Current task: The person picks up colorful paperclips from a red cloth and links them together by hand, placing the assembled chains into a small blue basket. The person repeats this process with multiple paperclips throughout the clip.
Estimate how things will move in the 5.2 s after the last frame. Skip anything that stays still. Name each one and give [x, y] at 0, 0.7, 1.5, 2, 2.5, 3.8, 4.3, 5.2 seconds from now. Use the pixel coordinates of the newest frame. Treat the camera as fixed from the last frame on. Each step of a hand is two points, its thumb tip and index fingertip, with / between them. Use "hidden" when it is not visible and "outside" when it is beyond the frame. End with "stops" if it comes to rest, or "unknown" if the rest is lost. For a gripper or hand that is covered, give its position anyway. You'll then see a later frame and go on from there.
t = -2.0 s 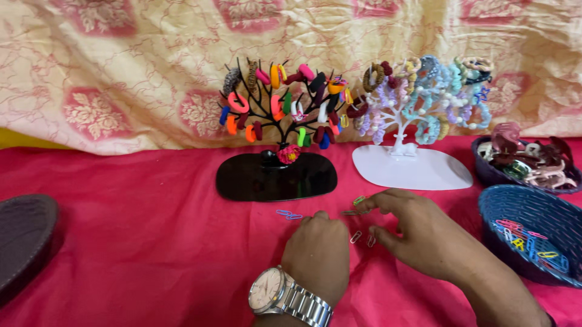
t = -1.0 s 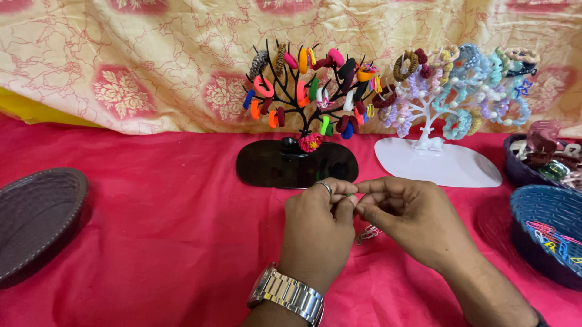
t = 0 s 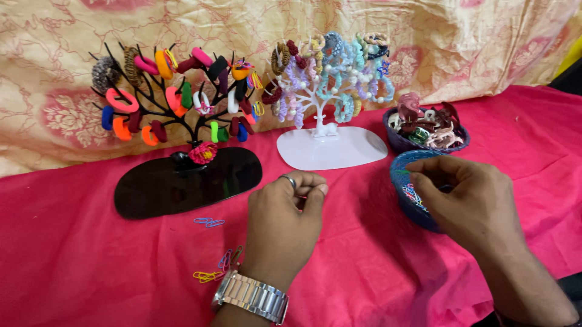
green paperclip: hidden hidden hidden [289, 207] [342, 199] [383, 185] [379, 188] hidden
left hand: [322, 188]/[320, 186] [295, 183]/[292, 181] [274, 202]/[274, 203] [286, 212]/[287, 210] [336, 204]/[336, 200] [374, 180]/[376, 169] [370, 187]/[372, 173] [337, 235]/[307, 212]
right hand: [415, 180]/[417, 171] [404, 178]/[407, 170] [310, 208]/[311, 190] [304, 206]/[306, 198] [355, 208]/[351, 200] [392, 204]/[383, 194] [391, 207]/[382, 195] [375, 200]/[383, 167]

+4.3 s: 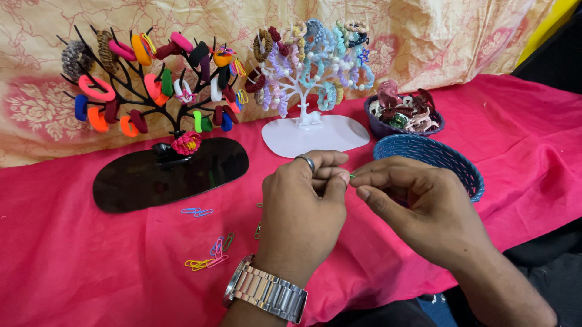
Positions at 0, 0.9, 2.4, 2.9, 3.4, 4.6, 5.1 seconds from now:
green paperclip: [257, 232] hidden [236, 213] [266, 207] [337, 173] hidden hidden
green paperclip: [259, 205] hidden hidden hidden hidden [268, 204] [223, 218]
left hand: [342, 175]/[344, 161] [313, 226]/[282, 204] [230, 223]/[232, 200] [255, 209]/[260, 191] [296, 175]/[299, 175] [259, 203]/[257, 201] [202, 227]/[207, 214]
right hand: [364, 194]/[356, 183] [349, 188]/[355, 155] [258, 218]/[254, 201] [283, 208]/[279, 196] [349, 173]/[342, 166] [299, 200]/[291, 184] [249, 227]/[236, 220]

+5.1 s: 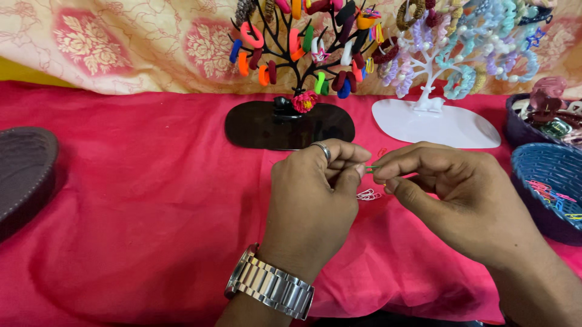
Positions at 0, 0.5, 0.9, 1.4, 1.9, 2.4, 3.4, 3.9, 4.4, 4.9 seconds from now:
white paperclip: [366, 193] [366, 193] [366, 193] [366, 193] [373, 184] [381, 174] [570, 188] hidden hidden hidden
white paperclip: [367, 197] hidden hidden hidden hidden [381, 177] [512, 171] [508, 179] hidden hidden
left hand: [358, 168]/[364, 158] [379, 176]/[374, 168] [387, 155]/[388, 147] [379, 198]/[368, 191] [375, 172]/[370, 173] [382, 176]/[382, 165] [519, 175]/[512, 170] [510, 168]/[510, 163] [421, 148]/[422, 155] [314, 179]/[314, 173]
right hand: [392, 185]/[381, 174] [433, 172]/[432, 161] [547, 183]/[581, 167] [519, 172]/[532, 153] [437, 182]/[443, 164] [398, 183]/[393, 182] outside [517, 185]/[504, 181] [566, 152]/outside [371, 195]/[369, 177]

